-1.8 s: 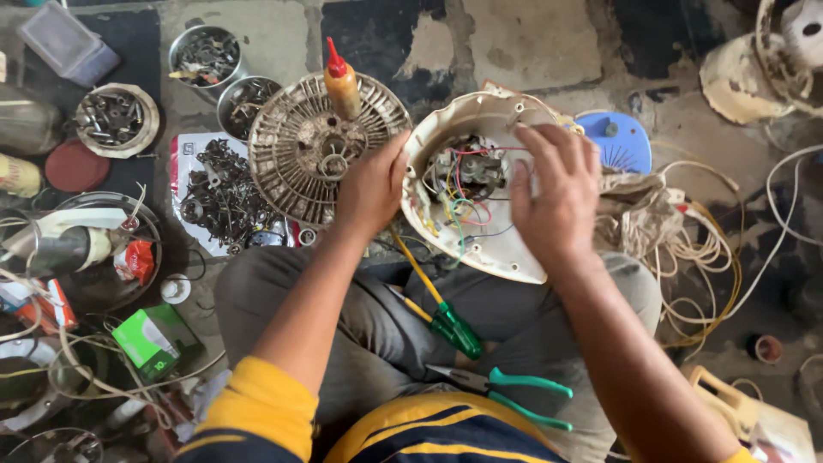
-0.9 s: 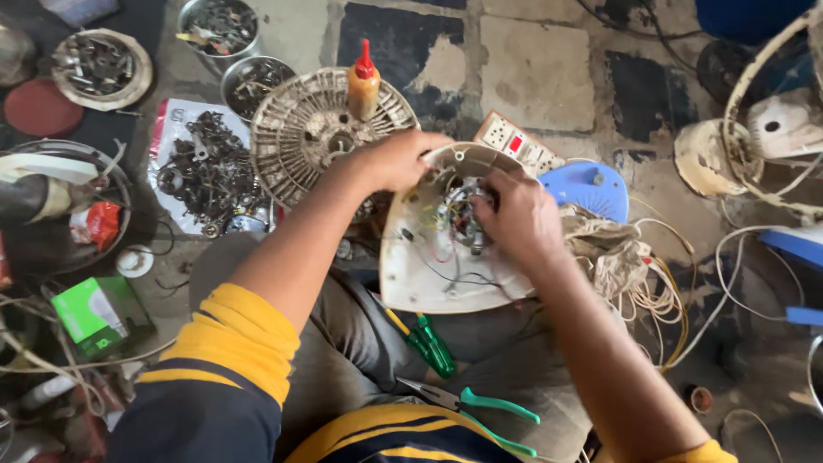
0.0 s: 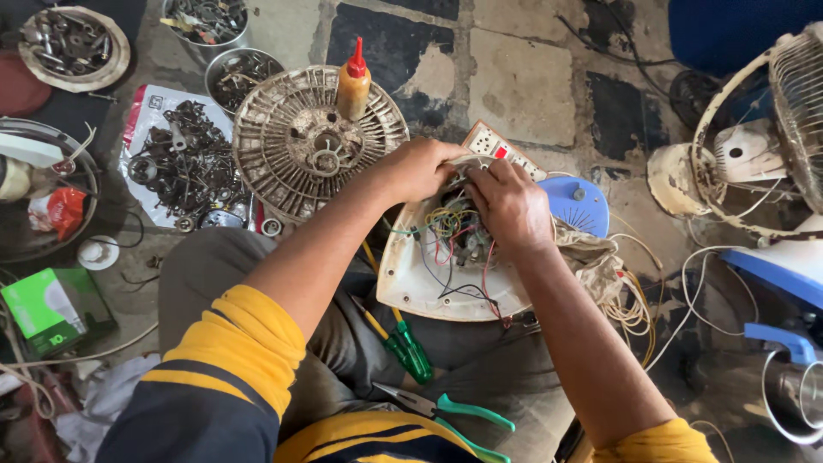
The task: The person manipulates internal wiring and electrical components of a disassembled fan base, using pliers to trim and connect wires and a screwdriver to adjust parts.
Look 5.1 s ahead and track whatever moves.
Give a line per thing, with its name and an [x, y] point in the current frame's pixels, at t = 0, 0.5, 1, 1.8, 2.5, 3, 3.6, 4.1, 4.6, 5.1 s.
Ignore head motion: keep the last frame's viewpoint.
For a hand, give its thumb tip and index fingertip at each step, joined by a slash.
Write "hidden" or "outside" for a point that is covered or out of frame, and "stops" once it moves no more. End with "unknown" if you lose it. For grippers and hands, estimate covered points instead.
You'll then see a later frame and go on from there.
white plastic fan base with motor and wiring: [460, 244] [463, 243] [466, 239] [466, 234] [469, 233] [472, 229] [465, 223] [495, 232] [489, 236] [484, 241]
small white plastic piece: hidden hidden hidden hidden [488, 198] [488, 194] [490, 159] [576, 220] [511, 127] [501, 168]
left hand: [452, 170]/[475, 155] [453, 171]/[475, 152] [451, 169]/[464, 141] [434, 174]/[448, 152] [471, 209]/[467, 190] [461, 192]/[458, 167] [436, 180]/[451, 138] [448, 187]/[454, 155] [450, 192]/[458, 158] [452, 192]/[464, 159]
right hand: [468, 188]/[473, 175] [471, 179]/[476, 172] [508, 206]/[521, 186] [502, 233]/[511, 205] [506, 206]/[502, 191] [501, 192]/[504, 177] [501, 163]/[506, 155] [581, 227]/[590, 220] [513, 127]/[521, 113] [511, 170]/[515, 164]

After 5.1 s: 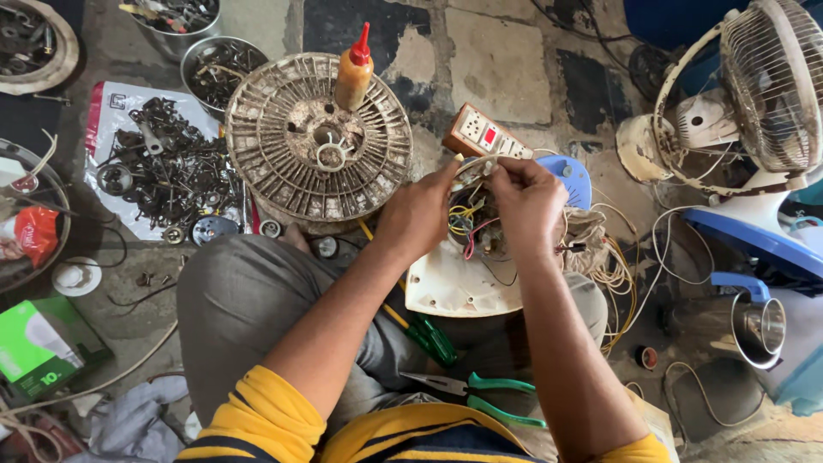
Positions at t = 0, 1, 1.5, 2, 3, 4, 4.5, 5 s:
right hand: [499, 169]/[502, 163] [496, 173]/[499, 160] [494, 171]/[497, 163] [494, 169]/[498, 160] [492, 172]/[492, 165] [494, 175]/[499, 161] [497, 189]/[489, 170] [506, 163]/[505, 149]

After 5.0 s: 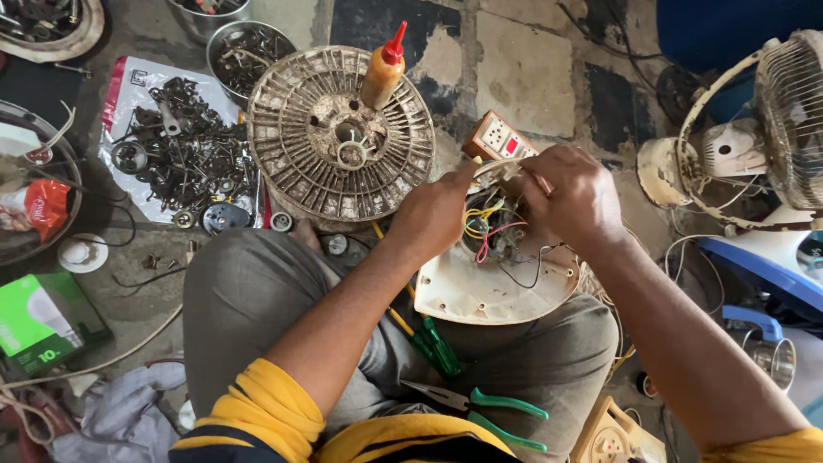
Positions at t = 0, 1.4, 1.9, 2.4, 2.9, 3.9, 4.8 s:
white plastic fan base with motor and wiring: [496, 244] [479, 291] [479, 291] [479, 291] [479, 291] [479, 291] [493, 272]
small white plastic piece: hidden [491, 264] [486, 281] [474, 270] [473, 265] [471, 260] hidden
left hand: [453, 199]/[465, 170] [490, 270]/[495, 255] [477, 284]/[493, 271] [472, 276]/[482, 262] [467, 272]/[478, 259] [449, 267]/[464, 248] [459, 212]/[463, 201]
right hand: [526, 178]/[526, 164] [508, 273]/[502, 272] [495, 275]/[487, 283] [481, 267]/[477, 268] [481, 267]/[478, 268] [481, 270]/[483, 259] [525, 217]/[524, 199]

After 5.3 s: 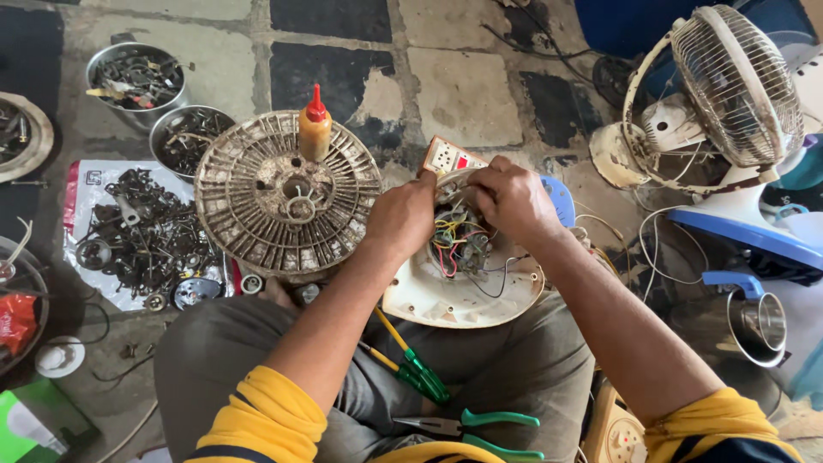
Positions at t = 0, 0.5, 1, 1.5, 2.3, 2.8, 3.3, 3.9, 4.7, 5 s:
left hand: [422, 197]/[425, 189] [415, 202]/[419, 190] [414, 198]/[419, 188] [417, 199]/[421, 189] [449, 202]/[451, 193] [421, 185]/[434, 157] [411, 197]/[430, 155] [415, 190]/[433, 157] [414, 197]/[438, 162] [414, 196]/[439, 161]
right hand: [474, 194]/[472, 182] [483, 176]/[490, 182] [459, 192]/[458, 179] [459, 197]/[461, 185] [469, 197]/[468, 189] [478, 174]/[470, 164] [474, 184]/[459, 172] [471, 196]/[459, 175] [478, 186]/[463, 174] [465, 186]/[459, 172]

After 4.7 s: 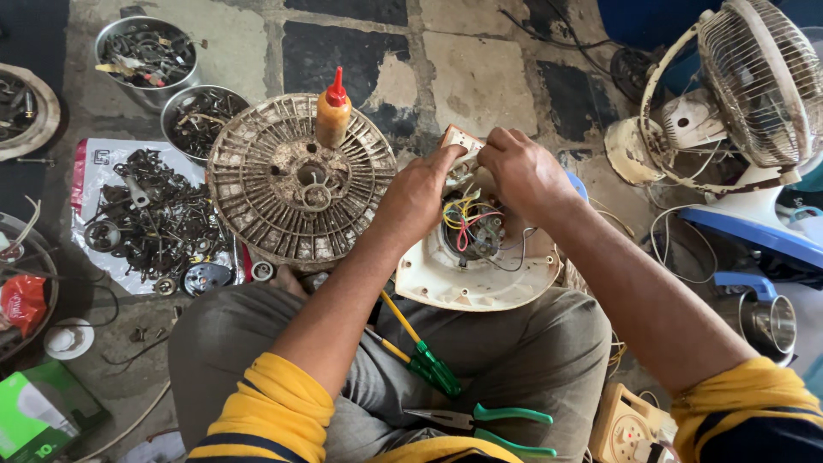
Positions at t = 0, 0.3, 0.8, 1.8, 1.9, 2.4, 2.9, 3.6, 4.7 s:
white plastic fan base with motor and wiring: [476, 237] [475, 237] [469, 235] [487, 224] [492, 227] [478, 233] [485, 237] [491, 248] [523, 239]
left hand: [431, 186]/[459, 150] [432, 185]/[461, 150] [428, 187]/[461, 150] [435, 192]/[450, 153] [434, 195]/[448, 154] [423, 190]/[429, 160] [424, 204]/[415, 175] [405, 253]/[380, 257] [506, 213]/[499, 183]
right hand: [498, 178]/[484, 164] [484, 177]/[478, 162] [479, 173]/[478, 162] [577, 233]/[582, 215] [569, 250]/[573, 234] [561, 245]/[571, 236] [552, 253]/[551, 240] [573, 281]/[568, 274] [574, 269]/[568, 260]

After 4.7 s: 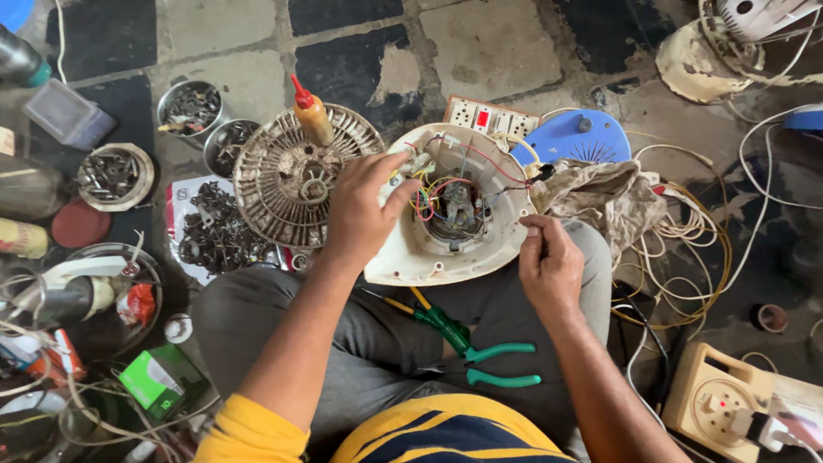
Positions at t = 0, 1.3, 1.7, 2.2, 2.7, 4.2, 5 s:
white plastic fan base with motor and wiring: [453, 206] [406, 210] [417, 211] [427, 210] [418, 211] stops
left hand: [415, 184]/[399, 157] [368, 230]/[370, 211] [392, 202]/[383, 169] [390, 194]/[383, 181] [377, 192]/[376, 165] [325, 227]/[330, 221] [326, 243]/[322, 245]
right hand: [533, 228]/[527, 220] [438, 210]/[434, 202] [466, 203]/[467, 193] [443, 215]/[447, 206] [474, 209]/[463, 195] [456, 212]/[452, 198] [479, 203]/[475, 182]

